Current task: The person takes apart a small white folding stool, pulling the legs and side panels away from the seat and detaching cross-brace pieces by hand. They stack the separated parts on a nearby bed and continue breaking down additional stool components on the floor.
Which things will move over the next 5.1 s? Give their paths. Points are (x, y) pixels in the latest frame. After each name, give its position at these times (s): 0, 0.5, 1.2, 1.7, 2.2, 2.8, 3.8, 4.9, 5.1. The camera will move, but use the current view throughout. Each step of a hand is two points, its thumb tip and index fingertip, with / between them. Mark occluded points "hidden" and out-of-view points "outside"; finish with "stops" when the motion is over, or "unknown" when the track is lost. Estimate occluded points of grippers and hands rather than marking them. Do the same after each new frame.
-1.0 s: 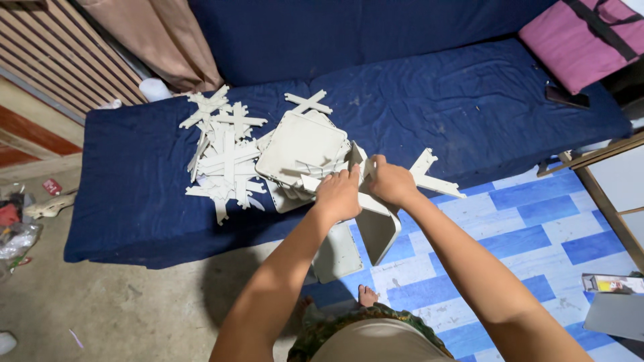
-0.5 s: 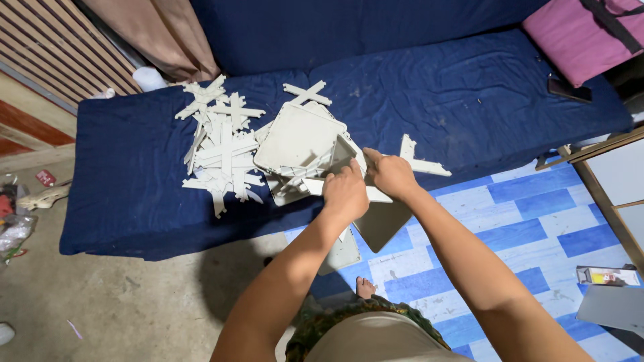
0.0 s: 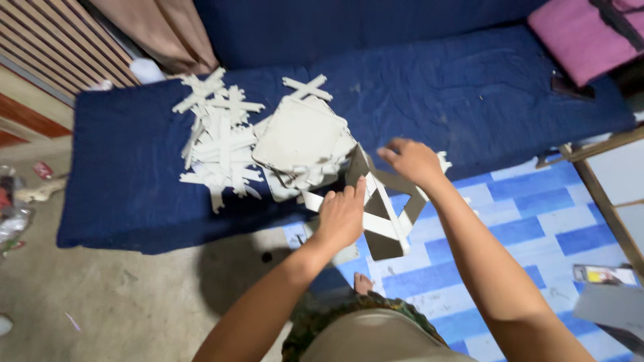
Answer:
white square plastic panel: (378, 206) (362, 228) (349, 241) (352, 244) (371, 228) (359, 204) (353, 222) (376, 217) (354, 216)
white X-shaped cross brace: (360, 218) (339, 249) (333, 256) (332, 257) (346, 241) (339, 224) (331, 240) (226, 150) (222, 144)
white X-shaped cross brace: (425, 189) (410, 231) (393, 229) (394, 229) (413, 213) (368, 152) (385, 189) (409, 228) (393, 224)
white X-shaped cross brace: (320, 173) (314, 177) (300, 192) (305, 201) (316, 190) (309, 194) (293, 199) (341, 171) (320, 168)
left hand: (355, 213)/(359, 178) (365, 217)/(356, 215) (346, 218)/(343, 219) (350, 219)/(342, 216) (346, 243)/(349, 202) (349, 220)/(319, 195) (338, 241)/(326, 204) (250, 164)/(208, 126) (273, 149)/(249, 125)
right hand: (373, 160)/(382, 157) (353, 187)/(366, 201) (341, 194)/(348, 196) (341, 196)/(348, 197) (353, 180)/(364, 183) (391, 195)/(393, 196) (352, 216)/(350, 182) (384, 206)/(382, 195) (372, 203)/(366, 193)

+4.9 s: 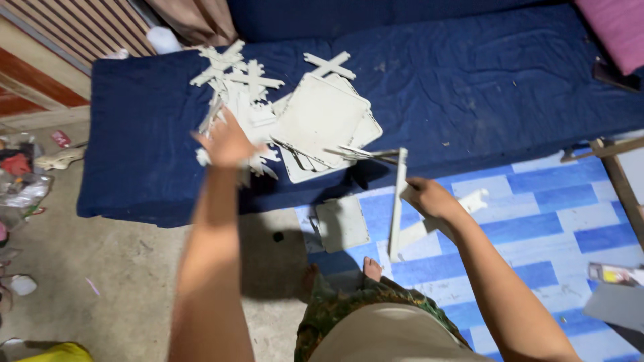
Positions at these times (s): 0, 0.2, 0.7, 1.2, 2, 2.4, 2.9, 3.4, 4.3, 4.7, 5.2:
white square plastic panel: (397, 204) (376, 203) (359, 180) (360, 190) (362, 212) (326, 228) (275, 232) (313, 212) (372, 194) (371, 204) (334, 226)
white X-shaped cross brace: (438, 218) (423, 215) (382, 217) (381, 222) (463, 228) (411, 191) (270, 98) (243, 81) stops
white X-shaped cross brace: (362, 155) (340, 152) (335, 139) (340, 147) (345, 162) (319, 174) (254, 171) (327, 148) (416, 194) (403, 212) (461, 240)
left hand: (268, 147)/(223, 106) (294, 132)/(266, 105) (346, 191)/(340, 179) (345, 188)/(341, 182) (357, 198)/(345, 197) (312, 222)/(300, 220) (250, 241)/(245, 240) (277, 220)/(264, 219) (369, 189)/(356, 175) (366, 196)/(361, 187) (326, 207)/(321, 192)
right hand: (407, 193)/(405, 181) (396, 190)/(389, 179) (358, 221)/(357, 169) (366, 221)/(372, 191) (461, 237)/(472, 200) (402, 207)/(409, 170) (262, 108)/(275, 70) (336, 162)/(308, 133) (384, 207)/(387, 173) (396, 221)/(401, 197) (451, 240)/(453, 223)

